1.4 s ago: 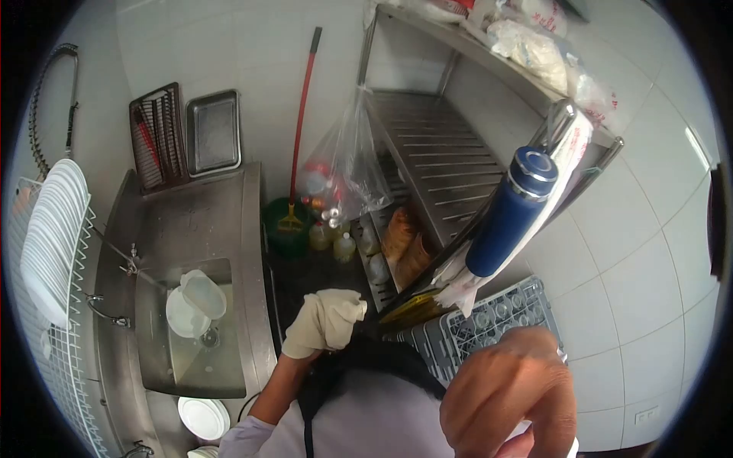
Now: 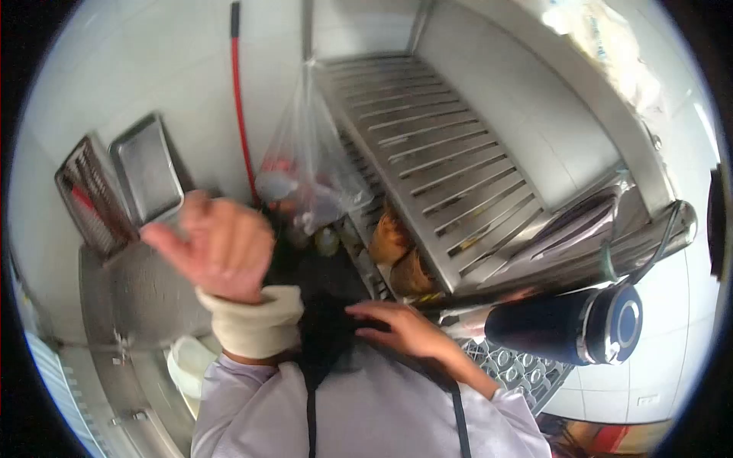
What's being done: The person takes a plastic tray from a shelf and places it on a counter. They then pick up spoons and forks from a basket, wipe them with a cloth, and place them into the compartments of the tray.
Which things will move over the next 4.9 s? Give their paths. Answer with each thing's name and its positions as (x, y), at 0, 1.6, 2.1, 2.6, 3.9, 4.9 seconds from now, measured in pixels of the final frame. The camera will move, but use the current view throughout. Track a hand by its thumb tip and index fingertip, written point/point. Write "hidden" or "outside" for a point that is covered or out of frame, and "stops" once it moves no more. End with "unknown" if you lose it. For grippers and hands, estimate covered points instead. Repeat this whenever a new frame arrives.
off-white wiping cloth: (254, 324) hidden hidden hidden (440, 390) hidden
left hand: (146, 222)/(191, 225) (307, 77)/(315, 88) unknown

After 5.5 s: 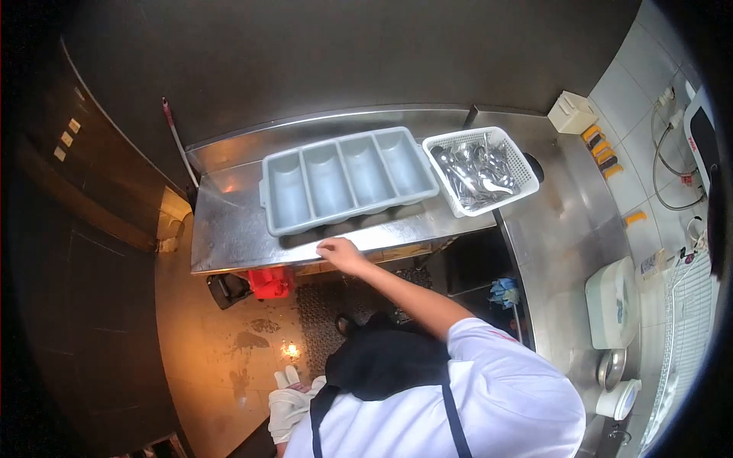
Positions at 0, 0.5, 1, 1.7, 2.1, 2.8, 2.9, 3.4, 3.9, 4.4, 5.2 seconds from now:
off-white wiping cloth: (292, 406) (270, 343) (357, 287) (339, 294) (400, 237) (466, 163) (462, 175) (421, 211) (427, 203) (450, 180) (436, 193)
bunch of round steel soup spoons: hidden hidden hidden hidden hidden (469, 137) (456, 141) (407, 166) (413, 161) (449, 143) (424, 160)
left hand: (301, 385)/(300, 379) (279, 323)/(278, 318) (338, 272)/(333, 268) (364, 253)/(356, 249) (386, 237)/(380, 235) (459, 131)/(463, 133) (458, 137)/(462, 139) (420, 169)/(423, 173) (423, 163)/(429, 169) (456, 152)/(460, 157) (427, 164)/(435, 169)
right hand: (318, 252)/(319, 248) (313, 261)/(318, 259) (367, 218)/(367, 223) (454, 166)/(448, 166) (492, 143)/(487, 138) (473, 121)/(468, 115) (463, 129)/(455, 125) (477, 149)/(472, 149) (489, 138)/(485, 137) (516, 117)/(512, 109) (451, 158)/(446, 146)

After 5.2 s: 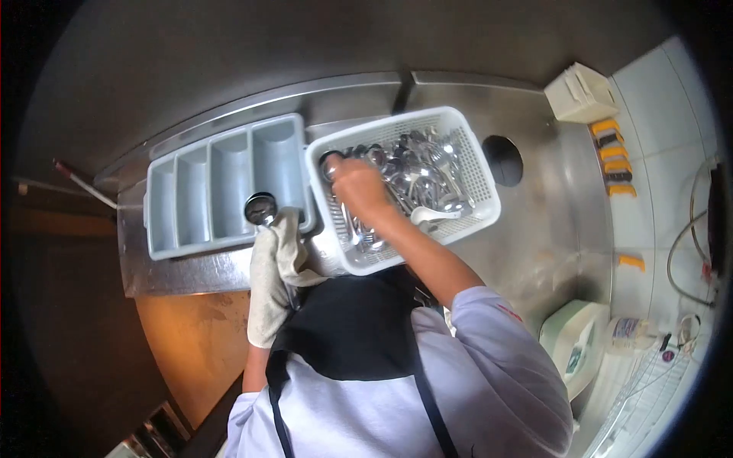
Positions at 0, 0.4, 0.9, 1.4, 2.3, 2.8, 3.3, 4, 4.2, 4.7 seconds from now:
off-white wiping cloth: (276, 275) (287, 262) (275, 270) (282, 261) (300, 272) (285, 286) (267, 278) (281, 270) (295, 264) (246, 293)
bunch of round steel soup spoons: (263, 218) (284, 191) (285, 210) (287, 200) (322, 203) (288, 223) (279, 218) (297, 209) (320, 206) (177, 267)
left hand: (267, 227)/(285, 227) (284, 205)/(305, 208) (279, 212)/(294, 226) (281, 201)/(295, 214) (307, 217)/(325, 238) (287, 237)/(306, 242) (276, 231)/(288, 240) (292, 229)/(299, 239) (306, 224)/(314, 237) (199, 257)/(248, 259)
right hand: (342, 178)/(335, 160) (343, 157)/(334, 156) (333, 160)/(336, 151) (385, 143)/(379, 136) (332, 193)/(332, 189) (387, 137)/(388, 133) (411, 147)/(410, 144) (406, 158)/(404, 154) (393, 180)/(390, 167) (309, 318)/(287, 292)

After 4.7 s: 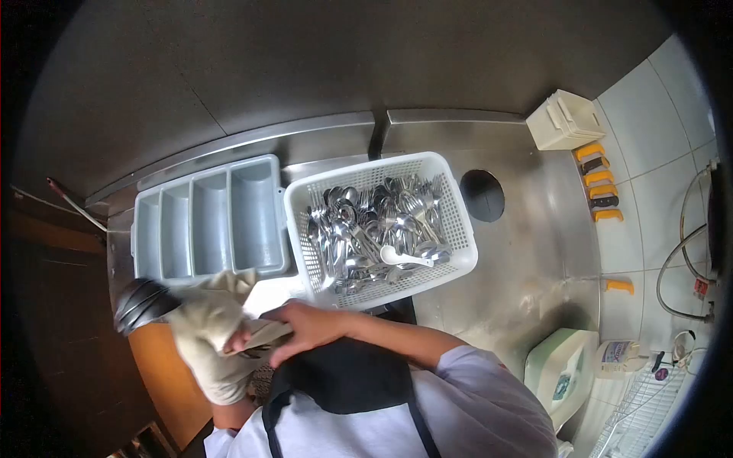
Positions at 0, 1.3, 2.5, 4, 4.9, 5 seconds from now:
off-white wiping cloth: (214, 338) (145, 309) (145, 330) (123, 312) (133, 324) (130, 326)
bunch of round steel soup spoons: (155, 309) (168, 260) (161, 279) hidden (145, 284) (138, 285)
left hand: (172, 305)/(216, 307) (126, 286)/(134, 275) (123, 306)/(127, 305) (119, 321)/(119, 309) (113, 311)/(123, 305) (107, 319)/(119, 305)
right hand: (276, 360)/(258, 334) (158, 279)/(156, 262) (141, 288)/(145, 291) (128, 254)/(124, 242) (127, 274)/(126, 276) (127, 285)/(131, 278)

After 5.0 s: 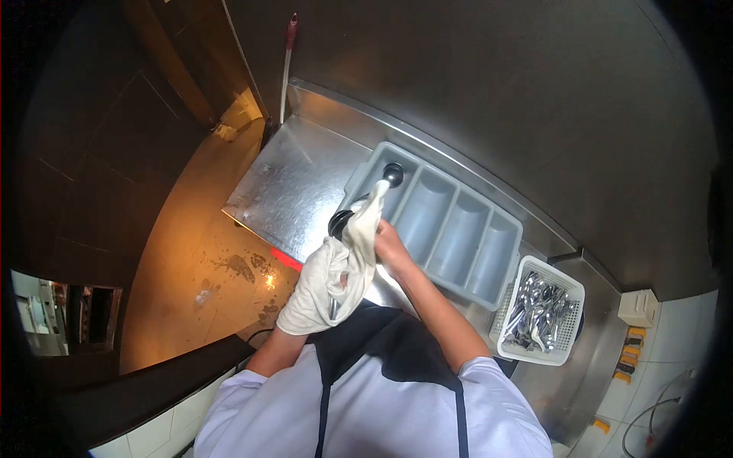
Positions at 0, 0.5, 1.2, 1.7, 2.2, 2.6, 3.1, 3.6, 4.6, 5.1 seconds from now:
off-white wiping cloth: (336, 273) (344, 273) (334, 280) (337, 272) (346, 264) (348, 261) (343, 253) (445, 266) (484, 364) (510, 331)
bunch of round steel soup spoons: (340, 226) (345, 230) (354, 225) (392, 182) stops
left hand: (340, 256)/(356, 248) (362, 257)/(353, 265) (356, 243)/(364, 249) (352, 261)/(363, 260) (356, 255)/(364, 256) (363, 234)/(380, 241) (339, 218)/(334, 199) (478, 251)/(468, 232) (491, 329)/(494, 325) (526, 318)/(529, 320)
right hand: (357, 227)/(354, 220) (385, 228)/(381, 215) (359, 234)/(345, 237) (355, 223)/(354, 213) (373, 214)/(356, 221) (373, 218)/(361, 216) (436, 267)/(429, 268) (514, 438)/(510, 420) (538, 294)/(538, 286) (567, 314)/(573, 304)

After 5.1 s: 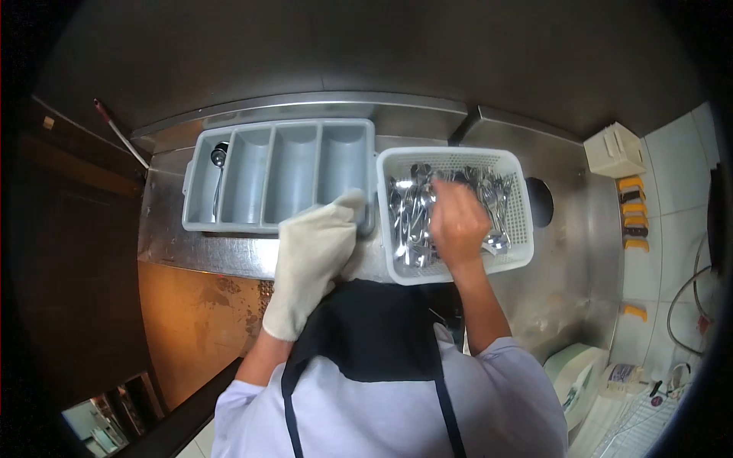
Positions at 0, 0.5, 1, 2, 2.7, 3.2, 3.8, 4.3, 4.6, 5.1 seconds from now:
off-white wiping cloth: (309, 261) (361, 257) (335, 265) (346, 260) (382, 244) (359, 255) (367, 252) (352, 254) (346, 253) (332, 256)
bunch of oval steel spoons: hidden (381, 200) (348, 205) (359, 198) (401, 194) (376, 207) (390, 201) (355, 207) (347, 206) (341, 211)
left hand: (336, 234)/(342, 236) (382, 227)/(384, 240) (351, 229)/(362, 232) (366, 214)/(381, 226) (403, 208)/(410, 223) (381, 222)/(397, 215) (400, 210)/(406, 226) (361, 227)/(375, 227) (355, 232)/(367, 229) (338, 230)/(352, 226)
right hand: (445, 199)/(441, 181) (426, 175)/(437, 158) (441, 201)/(439, 181) (458, 191)/(452, 184) (453, 173)/(454, 163) (453, 194)/(456, 190) (486, 174)/(483, 167) (419, 207)/(427, 200) (442, 194)/(444, 176) (444, 178)/(445, 172)

